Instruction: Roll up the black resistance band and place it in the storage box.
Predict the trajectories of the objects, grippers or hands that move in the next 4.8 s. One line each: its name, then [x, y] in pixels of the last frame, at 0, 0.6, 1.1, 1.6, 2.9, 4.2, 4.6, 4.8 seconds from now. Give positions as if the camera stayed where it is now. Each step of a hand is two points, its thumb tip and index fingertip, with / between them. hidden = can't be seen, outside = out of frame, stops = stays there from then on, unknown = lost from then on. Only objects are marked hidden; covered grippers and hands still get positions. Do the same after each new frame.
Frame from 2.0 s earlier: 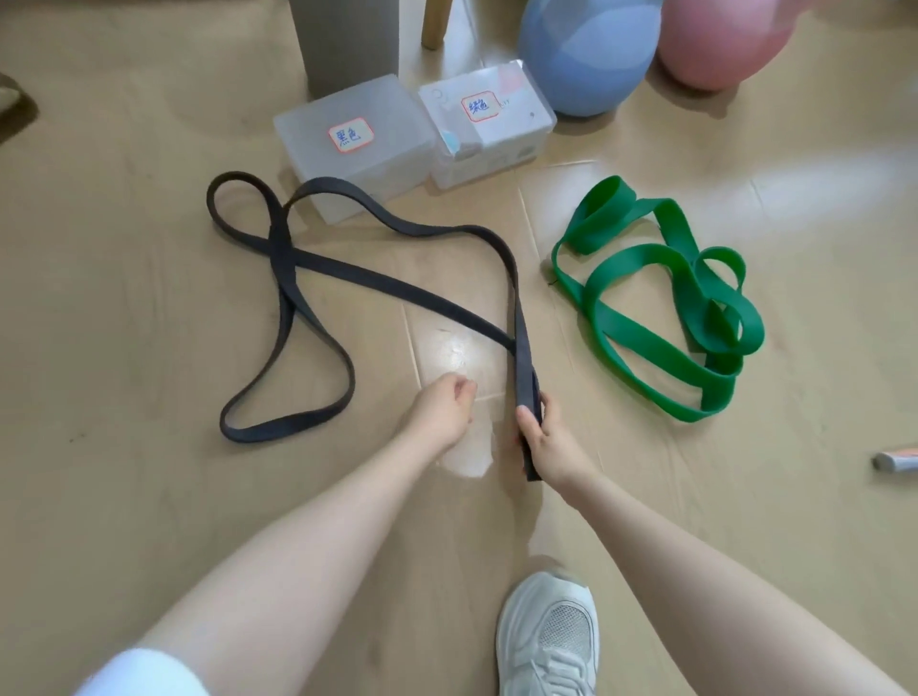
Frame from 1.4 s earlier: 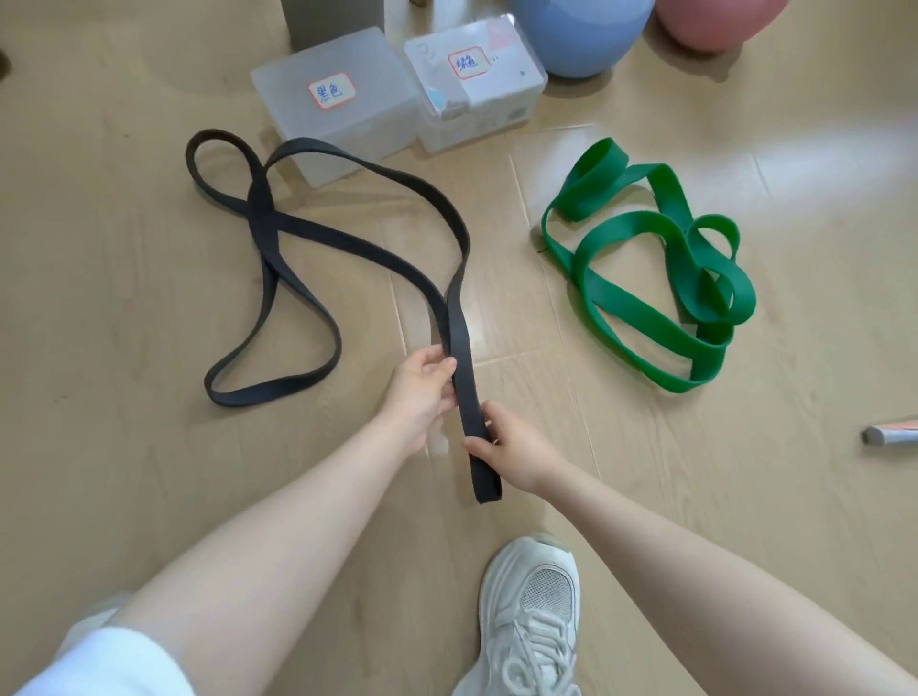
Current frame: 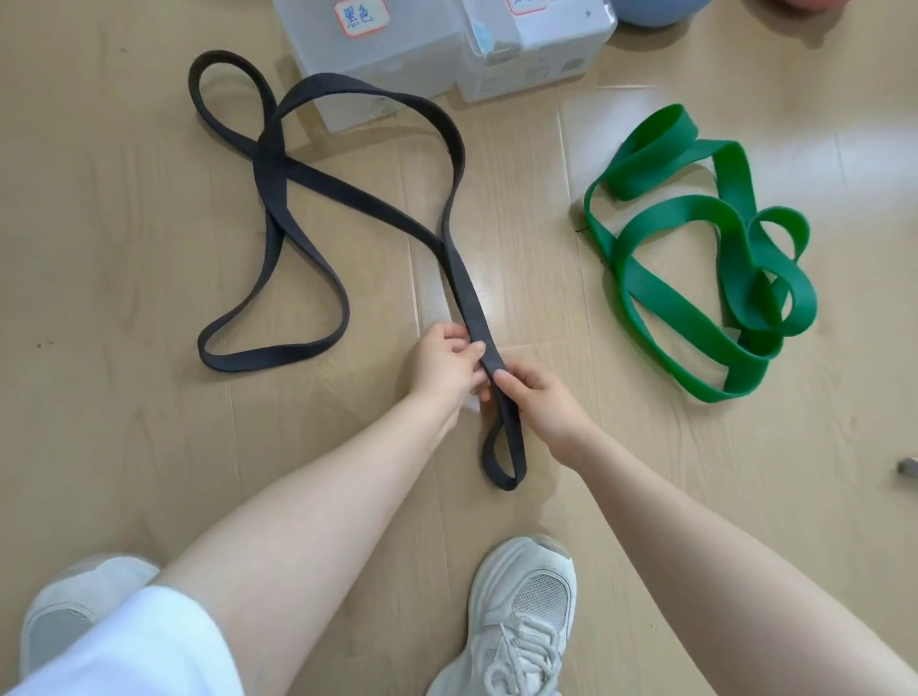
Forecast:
left hand: [475, 344]/[469, 333] [465, 329]/[445, 322] [508, 415]/[515, 404] [516, 426]/[527, 409] [533, 439]/[518, 424] [501, 418]/[491, 410] [501, 409]/[493, 423] [504, 406]/[495, 420]
right hand: [495, 373]/[478, 380] [528, 414]/[515, 399] [520, 415]/[532, 421] [543, 449]/[534, 427] [531, 422]/[533, 421] [501, 399]/[508, 393] [511, 407]/[515, 406] [520, 405]/[523, 403]

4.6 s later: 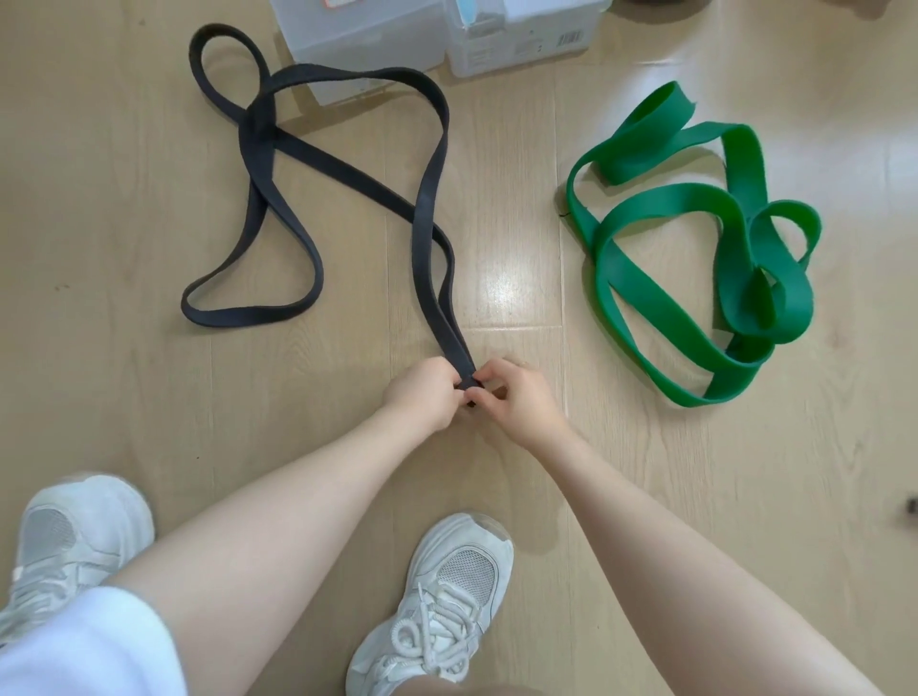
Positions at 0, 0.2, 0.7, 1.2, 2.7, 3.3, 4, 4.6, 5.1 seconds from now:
black resistance band: [351, 177] [350, 175] [335, 171] [294, 162] [377, 231] [349, 257] [348, 266] [345, 271] [338, 274]
left hand: [461, 388]/[453, 402] [464, 386]/[452, 399] [447, 330]/[453, 323] [451, 253]/[446, 245] [554, 352]/[566, 321] [545, 404]/[542, 365] [518, 419]/[524, 389] [511, 427]/[519, 398] [500, 404]/[503, 397]
right hand: [467, 387]/[474, 387] [476, 386]/[478, 385] [456, 329]/[469, 332] [468, 271]/[455, 250] [567, 342]/[564, 326] [551, 378]/[548, 364] [530, 391]/[529, 391] [508, 386]/[506, 408] [510, 431]/[489, 378]

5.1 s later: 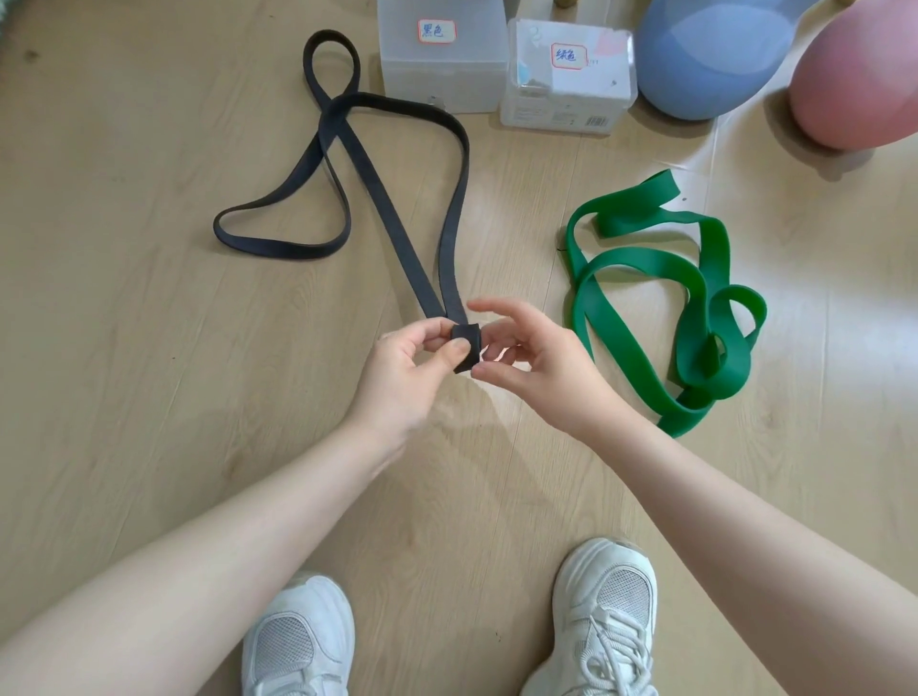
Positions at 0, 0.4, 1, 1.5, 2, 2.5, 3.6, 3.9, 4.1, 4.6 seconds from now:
black resistance band: [372, 181] [373, 179] [370, 180] [369, 187] [369, 189] [375, 192] [378, 191] [376, 187] [367, 191] [361, 201]
left hand: [468, 340]/[472, 324] [458, 329]/[471, 327] [461, 317]/[464, 313] [466, 356]/[473, 317] [467, 367]/[477, 318] [474, 358]/[475, 311] [489, 365]/[504, 324] [461, 331]/[464, 303] [450, 320]/[448, 290] [447, 319]/[449, 298]
right hand: [469, 368]/[464, 314] [466, 363]/[460, 319] [468, 348]/[461, 322] [483, 338]/[473, 319] [479, 335]/[466, 336] [488, 328]/[466, 322] [491, 359]/[488, 307] [473, 328]/[485, 298] [465, 327]/[471, 292] [481, 314]/[472, 293]

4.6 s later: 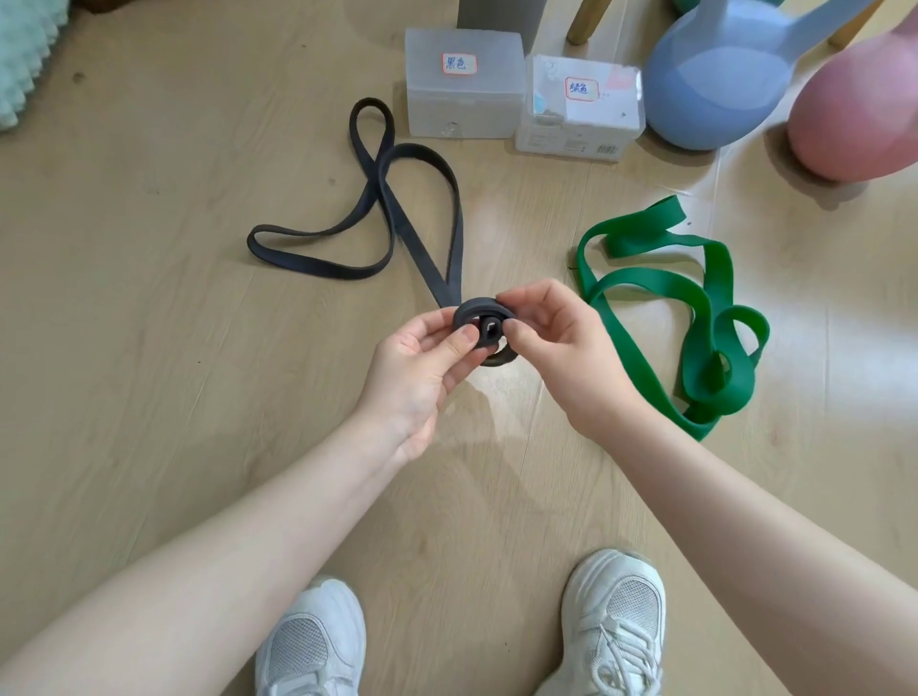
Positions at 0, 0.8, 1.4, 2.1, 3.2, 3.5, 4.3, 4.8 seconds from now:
black resistance band: [399, 218] [406, 225] [414, 227] [416, 266] [418, 258] [418, 253] [425, 244] [427, 256]
left hand: [472, 329]/[474, 309] [480, 338]/[483, 328] [504, 352]/[513, 336] [437, 367]/[431, 345] [451, 338]/[458, 342] [462, 324]/[455, 316] [473, 289]/[468, 271] [461, 322]/[454, 316]
right hand: [505, 325]/[499, 305] [508, 338]/[508, 322] [499, 376]/[489, 314] [524, 402]/[515, 385] [472, 361]/[474, 353] [468, 343]/[473, 334] [505, 383]/[510, 366] [595, 462]/[612, 460]

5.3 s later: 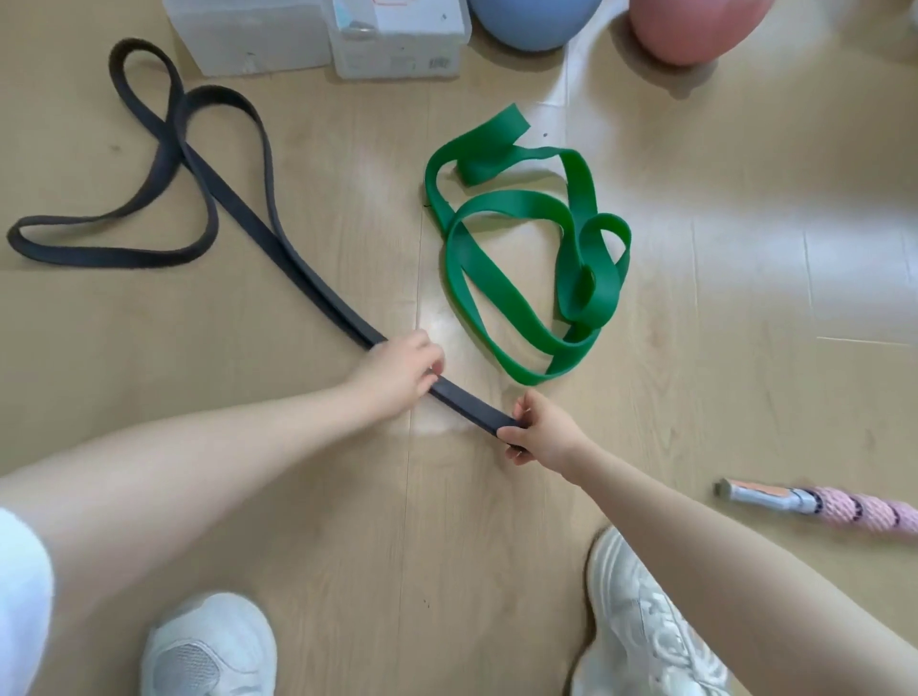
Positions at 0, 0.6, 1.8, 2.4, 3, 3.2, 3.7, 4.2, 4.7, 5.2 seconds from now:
black resistance band: [255, 230] [284, 248] [301, 262] [305, 269] [305, 266] [305, 266] [302, 266] stops
left hand: [431, 364]/[436, 352] [448, 458]/[489, 407] [441, 450]/[487, 410] [465, 449]/[498, 417] [497, 434]/[479, 424] [490, 428]/[478, 427] [470, 418]/[450, 411] [470, 424]/[451, 408] [464, 412]/[438, 392] [456, 404]/[441, 391]
right hand: [500, 431]/[518, 420] [517, 453]/[501, 436] [492, 427]/[492, 420] [508, 435]/[501, 430] [488, 414]/[477, 413] [490, 411]/[480, 396] [478, 410]/[469, 402] [468, 397]/[460, 393] [462, 391]/[452, 394] [469, 402]/[455, 390]

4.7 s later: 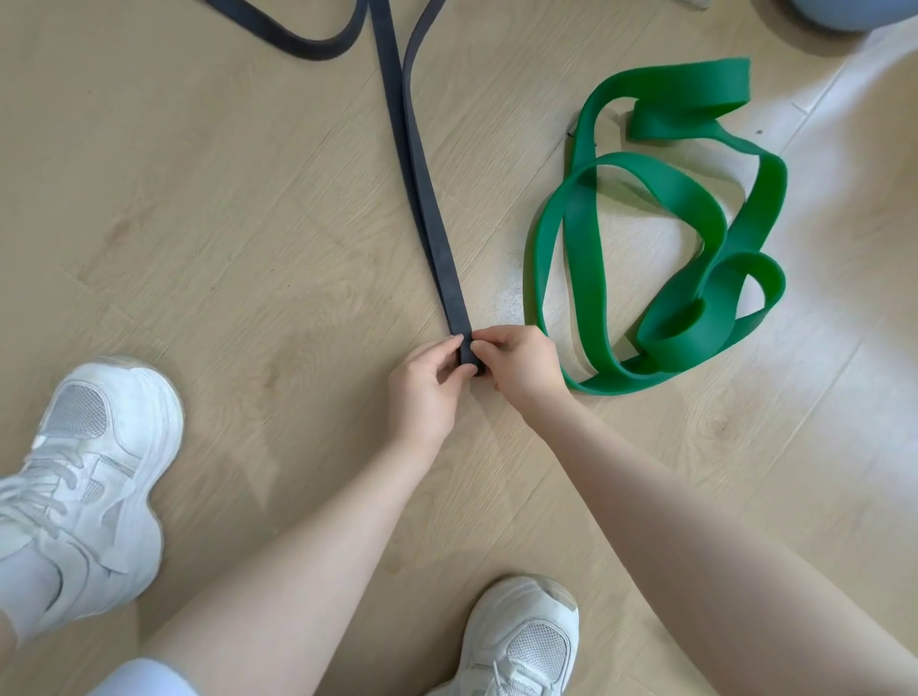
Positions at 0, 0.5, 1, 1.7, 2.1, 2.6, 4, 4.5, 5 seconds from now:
black resistance band: [400, 108] [398, 105] [391, 93] [389, 79] [382, 54] [374, 10] outside stops
left hand: [468, 364]/[457, 330] [466, 351]/[461, 331] [468, 324]/[447, 300] [444, 264]/[436, 274] [449, 271]/[429, 243] [437, 215]/[438, 222] [410, 156]/[414, 159] [411, 185]/[426, 166] [400, 150]/[401, 118]
right hand: [480, 343]/[469, 341] [479, 358]/[474, 339] [453, 290]/[473, 295] [456, 287]/[459, 271] [442, 225]/[452, 260] [441, 233]/[448, 209] [435, 114]/[437, 167] [409, 176]/[413, 165] [408, 118]/[423, 147]

